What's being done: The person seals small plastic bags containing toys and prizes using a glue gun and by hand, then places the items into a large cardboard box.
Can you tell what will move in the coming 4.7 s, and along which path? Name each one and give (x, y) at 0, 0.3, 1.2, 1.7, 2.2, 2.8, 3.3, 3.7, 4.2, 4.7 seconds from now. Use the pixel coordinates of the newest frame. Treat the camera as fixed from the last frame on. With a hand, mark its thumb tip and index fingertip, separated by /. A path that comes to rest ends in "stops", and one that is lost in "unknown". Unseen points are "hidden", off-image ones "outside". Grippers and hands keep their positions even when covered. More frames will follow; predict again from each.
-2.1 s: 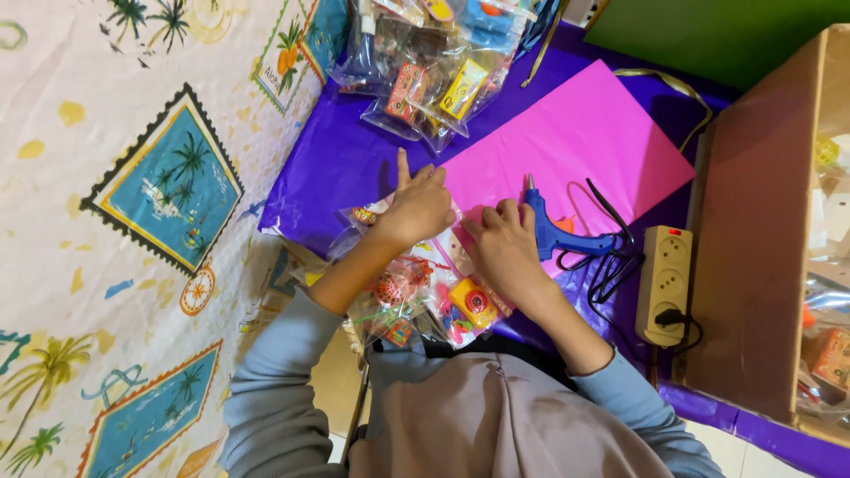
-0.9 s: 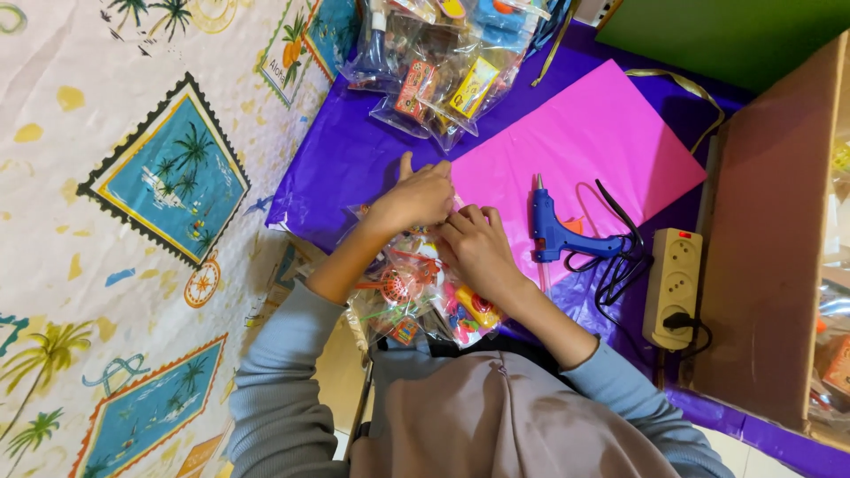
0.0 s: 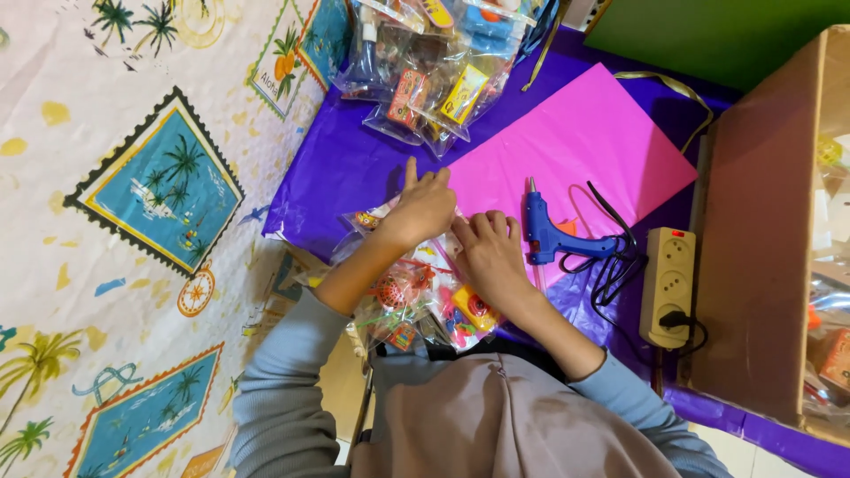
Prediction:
right hand: (462, 254)/(457, 222) (463, 250)/(461, 222) (474, 249)/(469, 234) (477, 250)/(470, 234) (477, 250)/(471, 238) (477, 249)/(470, 237) (476, 250)/(471, 237) (473, 250)/(468, 223) (475, 242)/(468, 221) (478, 262)/(474, 231)

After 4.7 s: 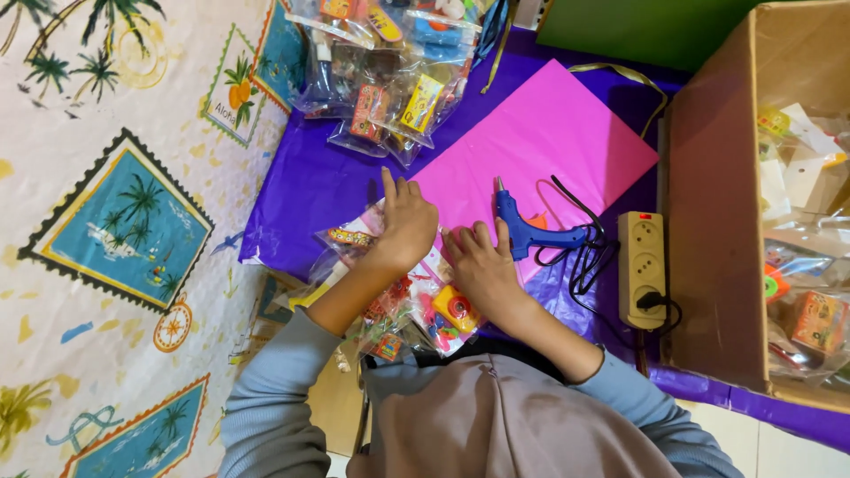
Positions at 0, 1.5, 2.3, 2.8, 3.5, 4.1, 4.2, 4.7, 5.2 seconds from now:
bagged orange toy with green center: (774, 283) (774, 283) (742, 296) (746, 269) (743, 274) (780, 259) (808, 256) (811, 238) (573, 314)
left hand: (425, 218)/(418, 212) (724, 355)/(815, 267) (738, 340)/(783, 271) (757, 341)/(784, 274) (741, 340)/(786, 277) (700, 319)/(784, 273) (683, 305)/(749, 251) (513, 217)/(516, 170) (573, 360)/(560, 282)
right hand: (455, 267)/(447, 237) (843, 304)/(834, 263) (769, 287)/(770, 277) (736, 296)/(727, 257) (737, 283)/(723, 255) (789, 295)/(758, 241) (812, 292)/(781, 239) (825, 269)/(816, 238) (595, 337)/(586, 310)

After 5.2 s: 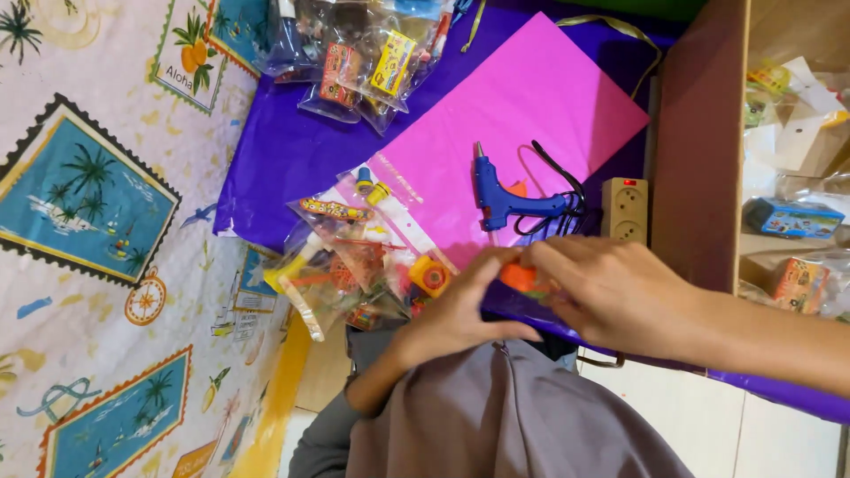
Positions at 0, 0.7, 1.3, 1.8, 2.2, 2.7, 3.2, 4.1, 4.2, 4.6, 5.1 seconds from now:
bagged orange toy with green center: (522, 276) (670, 218) (844, 286) outside outside outside outside hidden hidden hidden hidden
bagged blue toy box with white header: (797, 219) (797, 219) (797, 219) (797, 219) (797, 219) (772, 218) (837, 253) (546, 233) (539, 246) (531, 264) (516, 285)
left hand: (528, 324)/(521, 245) (559, 299)/(568, 250) (691, 265)/(759, 194) (690, 248)/(775, 176) (675, 241)/(767, 180) (671, 242)/(760, 182) (671, 236)/(760, 178) (561, 273)/(543, 218) (551, 286)/(536, 231) (539, 297)/(523, 230) (502, 302)/(505, 258)
right hand: (554, 301)/(544, 273) (681, 258)/(696, 263) (805, 279)/(806, 214) (740, 233)/(731, 207) (747, 249)/(729, 253) (796, 219)/(796, 204) (834, 210)/(831, 214) (592, 218)/(584, 156) (559, 222)/(557, 144) (543, 210)/(536, 213) (587, 252)/(581, 237)

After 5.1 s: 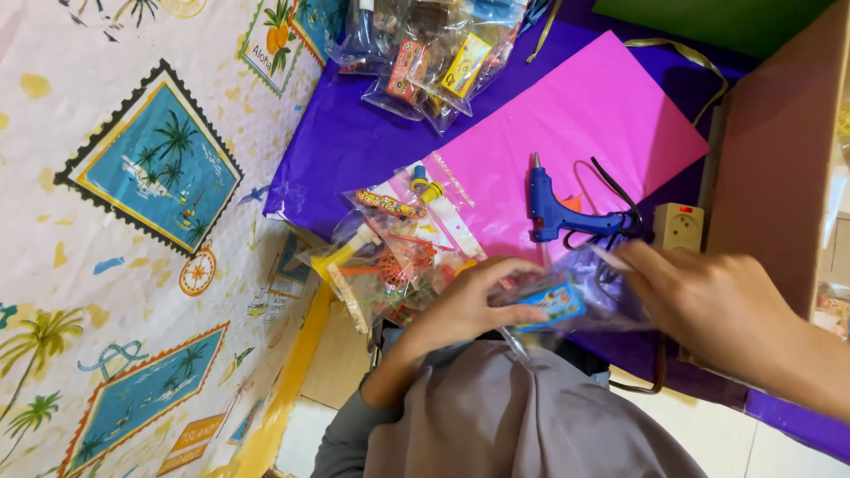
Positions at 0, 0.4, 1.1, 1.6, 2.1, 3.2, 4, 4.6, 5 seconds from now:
blue hot glue gun: (555, 214) (555, 214) (546, 215) (544, 211) (562, 212) (525, 224) (519, 219) stops
bagged blue toy box with white header: (551, 303) (539, 317) (450, 246) (416, 220) (421, 219) (425, 247) stops
left hand: (542, 319)/(546, 275) (536, 335)/(540, 291) (461, 237)/(459, 206) (412, 210)/(412, 177) (423, 206)/(420, 175) (430, 237)/(424, 212) (431, 237)/(424, 217) stops
right hand: (631, 278)/(626, 263) (635, 335)/(615, 306) (575, 236)/(568, 200) (561, 238)/(559, 198) (555, 229)/(566, 204) (515, 244)/(521, 219) stops

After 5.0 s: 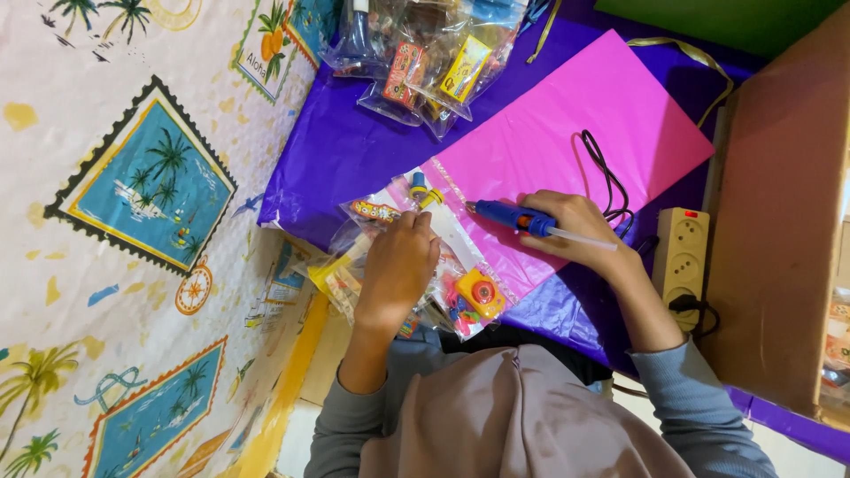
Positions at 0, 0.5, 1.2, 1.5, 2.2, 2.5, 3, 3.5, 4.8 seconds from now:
blue hot glue gun: (521, 219) (521, 223) (524, 233) (521, 238) (518, 242) (518, 242) (519, 245) (517, 240) (509, 220)
left hand: (435, 241)/(427, 221) (435, 241)/(427, 220) (435, 243)/(427, 221) (435, 242)/(427, 221) (434, 242)/(425, 222) (433, 240)/(425, 221) (434, 242)/(425, 221) (434, 244)/(425, 220) (465, 238)/(456, 210)
right hand: (518, 244)/(522, 216) (521, 249)/(523, 220) (523, 257)/(527, 229) (523, 257)/(528, 234) (520, 253)/(526, 235) (523, 253)/(526, 234) (526, 255)/(527, 235) (527, 263)/(528, 239) (499, 242)/(505, 231)

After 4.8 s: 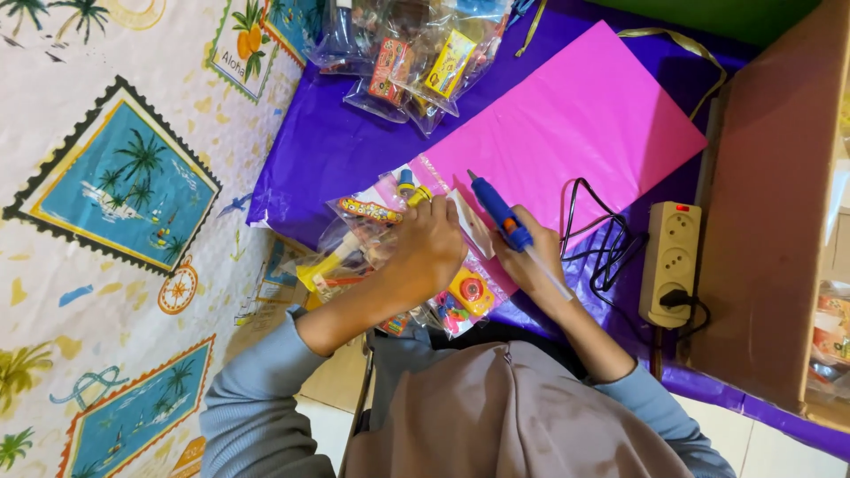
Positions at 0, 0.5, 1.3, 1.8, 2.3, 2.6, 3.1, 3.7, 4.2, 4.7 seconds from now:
blue hot glue gun: (502, 216) (497, 218) (495, 217) (495, 218) (494, 218) (493, 218) (494, 218) (511, 208) (543, 216) (566, 229)
bagged blue toy box with white header: (425, 246) (422, 245) (419, 245) (419, 246) (417, 247) (417, 248) stops
left hand: (457, 235)/(448, 207) (457, 233)/(446, 214) (455, 226)/(457, 213) (451, 236)/(448, 220) (449, 237)/(445, 209) (449, 238)/(445, 206) (452, 231)/(448, 205) (456, 233)/(453, 228) (464, 236)/(456, 228) (468, 256)/(465, 242)
right hand: (493, 239)/(499, 228) (492, 240)/(496, 231) (491, 240)/(497, 229) (495, 241)/(498, 231) (494, 241)/(497, 230) (492, 240)/(496, 229) (490, 241)/(496, 232) (495, 227)/(504, 220) (508, 231)/(513, 234) (540, 238)/(535, 249)

